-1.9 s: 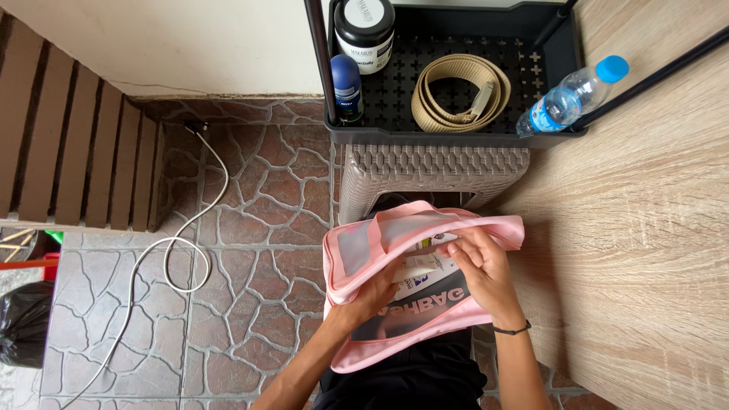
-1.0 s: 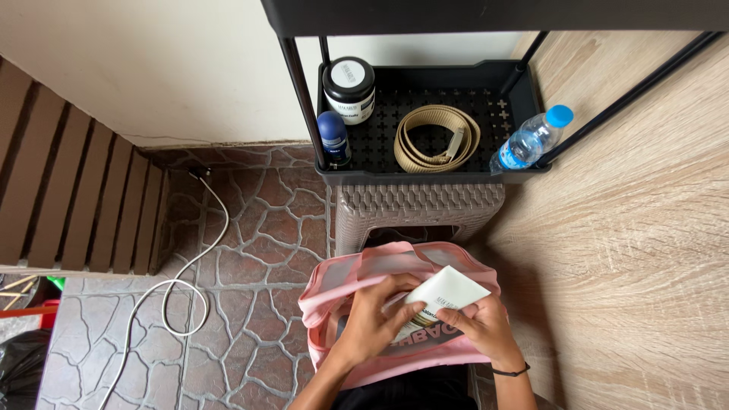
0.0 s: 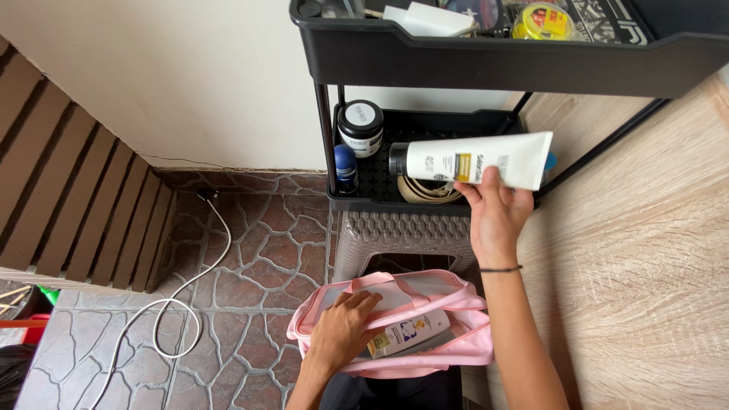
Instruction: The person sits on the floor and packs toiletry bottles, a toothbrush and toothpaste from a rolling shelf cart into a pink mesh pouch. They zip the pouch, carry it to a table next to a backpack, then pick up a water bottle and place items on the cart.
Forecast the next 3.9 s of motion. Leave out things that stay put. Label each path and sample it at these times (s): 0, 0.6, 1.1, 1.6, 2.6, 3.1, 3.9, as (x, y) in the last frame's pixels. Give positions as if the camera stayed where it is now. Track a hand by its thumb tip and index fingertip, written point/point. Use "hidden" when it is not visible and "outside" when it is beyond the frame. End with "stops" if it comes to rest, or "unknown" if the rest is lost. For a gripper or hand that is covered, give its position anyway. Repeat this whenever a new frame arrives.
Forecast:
pink mesh wash bag: (393, 325) (392, 319) (393, 316) (394, 317) (392, 316) (399, 331) (412, 329)
cream Salon Daily tube: (473, 161) (408, 106) (395, 107) (399, 107) (404, 137) stops
white bottle with black cap and green label: hidden hidden hidden hidden (396, 296) (396, 296) (427, 299)
left hand: (380, 334)/(377, 298) (378, 330)/(376, 296) (377, 324)/(375, 293) (378, 324)/(375, 293) (359, 291)/(366, 286) (367, 274)/(389, 263) (394, 288)/(416, 275)
right hand: (491, 167)/(494, 153) (420, 96)/(440, 78) (405, 91)/(408, 85) (394, 113)/(401, 95) (422, 285)/(424, 282) (415, 409)/(417, 401) (409, 316)/(398, 299)

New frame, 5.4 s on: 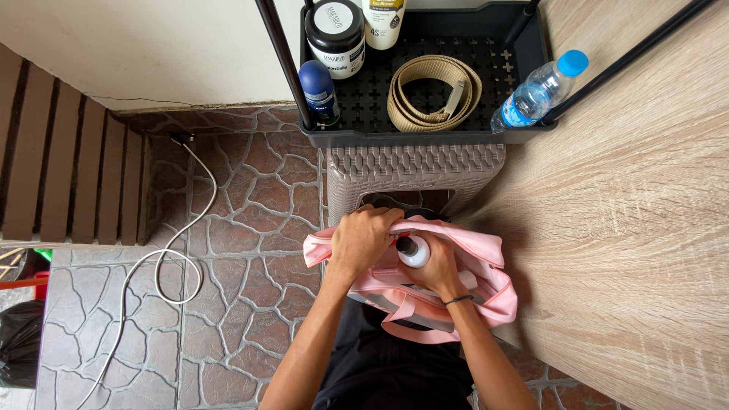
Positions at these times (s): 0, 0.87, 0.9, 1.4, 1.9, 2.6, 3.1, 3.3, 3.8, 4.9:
white bottle with black cap and green label: (412, 251) (408, 252) (407, 252) (407, 256) (406, 257) (408, 264) (402, 269) (403, 269) (419, 264) (531, 293)
left hand: (394, 226)/(400, 214) (385, 240)/(403, 218) (386, 241)/(403, 218) (404, 251)/(404, 222) (403, 249)/(405, 224) (398, 273)/(405, 230) (395, 264)/(404, 237) (394, 269)/(402, 239) (395, 242)/(403, 221) (393, 248)/(403, 227)
right hand: (400, 254)/(401, 234) (395, 258)/(401, 229) (395, 258)/(402, 229) (395, 262)/(402, 234) (395, 264)/(400, 238) (407, 259)/(405, 240) (414, 260)/(410, 244) (415, 259)/(416, 241) (397, 270)/(408, 249) (517, 284)/(513, 260)

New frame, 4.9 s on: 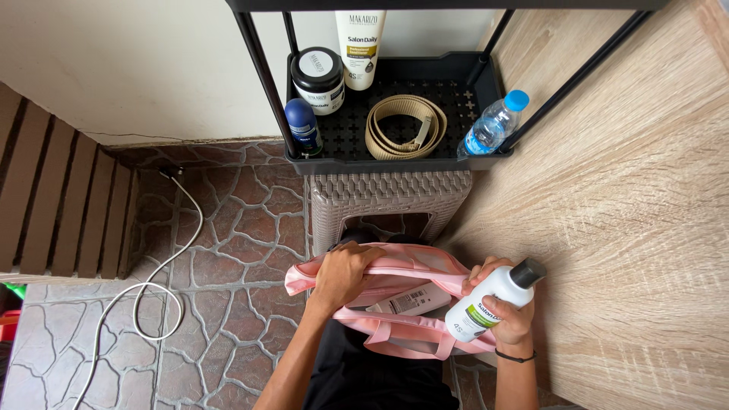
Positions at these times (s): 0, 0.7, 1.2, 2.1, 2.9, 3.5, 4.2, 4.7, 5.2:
white bottle with black cap and green label: (492, 302) (477, 262) (460, 157) (391, 44) (392, 50) (397, 46) (398, 48) (391, 59) (391, 59)
left hand: (375, 271)/(384, 250) (371, 268)/(378, 250) (370, 270)/(377, 252) (364, 276)/(373, 257) (361, 277)/(372, 259) (381, 291)/(379, 265) (374, 280)/(379, 263) (366, 276)/(376, 252) (372, 262)/(383, 258)
right hand: (487, 300)/(483, 277) (479, 251)/(491, 216) (464, 163)/(503, 126) (393, 46)/(404, 26) (386, 69)/(406, 17) (381, 77)/(407, 16) (379, 84)/(410, 20) (422, 56)/(487, 11) (413, 288)/(410, 280)

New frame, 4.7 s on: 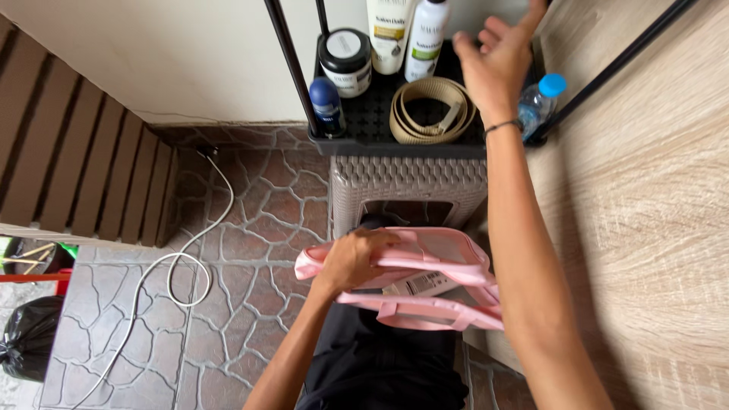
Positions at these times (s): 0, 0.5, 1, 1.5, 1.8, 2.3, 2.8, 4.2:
white Pantene bottle with gold cap: (419, 285) (419, 285) (419, 285) (416, 290) (416, 292) (418, 278) (450, 296) (481, 19)
left hand: (383, 265)/(394, 242) (390, 252)/(401, 249) (391, 229)/(404, 222) (399, 242)/(407, 234) (399, 251)/(402, 244) (399, 251)/(403, 243) (392, 254)/(403, 248) (391, 259)/(401, 254)
right hand: (458, 41)/outside (429, 281)/(426, 273) (414, 373)/(411, 364) (425, 308)/(419, 266) (427, 296)/(420, 264) (415, 300)/(426, 286) (432, 304)/(437, 302) (463, 13)/outside

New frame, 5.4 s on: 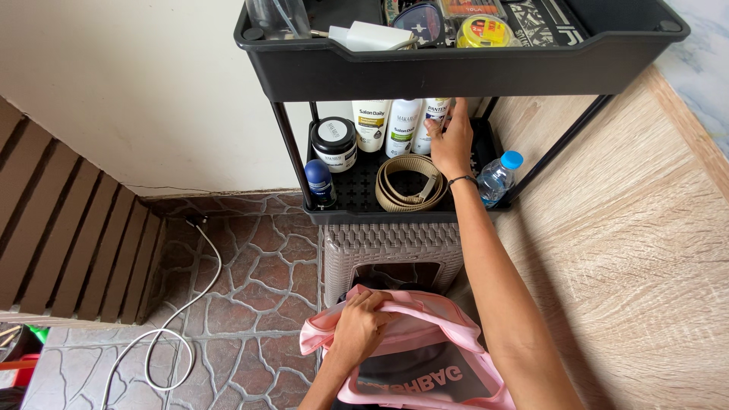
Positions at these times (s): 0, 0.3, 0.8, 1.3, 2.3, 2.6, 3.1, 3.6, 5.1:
right hand: (426, 121)/(454, 90) (426, 125)/(452, 93) (431, 124)/(453, 92) (426, 129)/(469, 100) (395, 150)/(410, 155) (392, 151)/(412, 152) (394, 150)/(410, 147) (394, 149)/(411, 149) (379, 165)/(373, 160)

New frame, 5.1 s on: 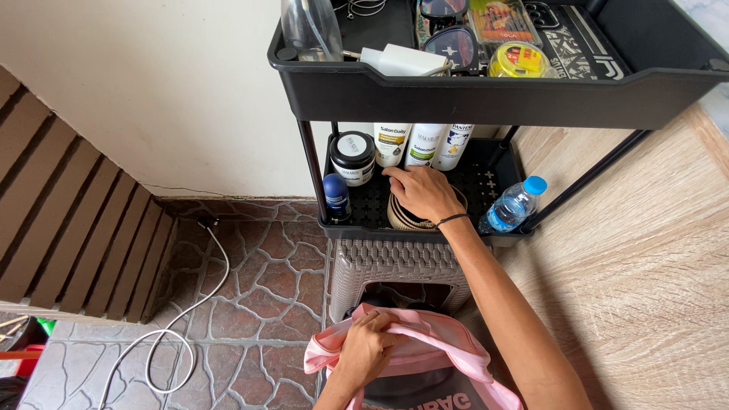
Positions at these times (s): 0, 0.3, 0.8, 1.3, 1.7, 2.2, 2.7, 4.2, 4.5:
pink mesh wash bag: (412, 362) (412, 363) (412, 363) (412, 363) (412, 363) (409, 365) (421, 363) (416, 373) (409, 379)
left hand: (391, 347)/(400, 341) (391, 347)/(401, 340) (393, 346)/(402, 340) (392, 346)/(404, 339) (391, 342)/(404, 337) (397, 353)/(400, 334) (399, 330)/(408, 321) (385, 327)/(403, 318) (384, 331)/(397, 323)
right hand: (394, 178)/(388, 173) (396, 178)/(390, 173) (396, 178)/(393, 174) (395, 179)/(394, 177) (399, 176)/(401, 177) (419, 180)/(415, 174) (416, 352)/(408, 352) (377, 377)/(378, 352) (364, 379)/(363, 350)

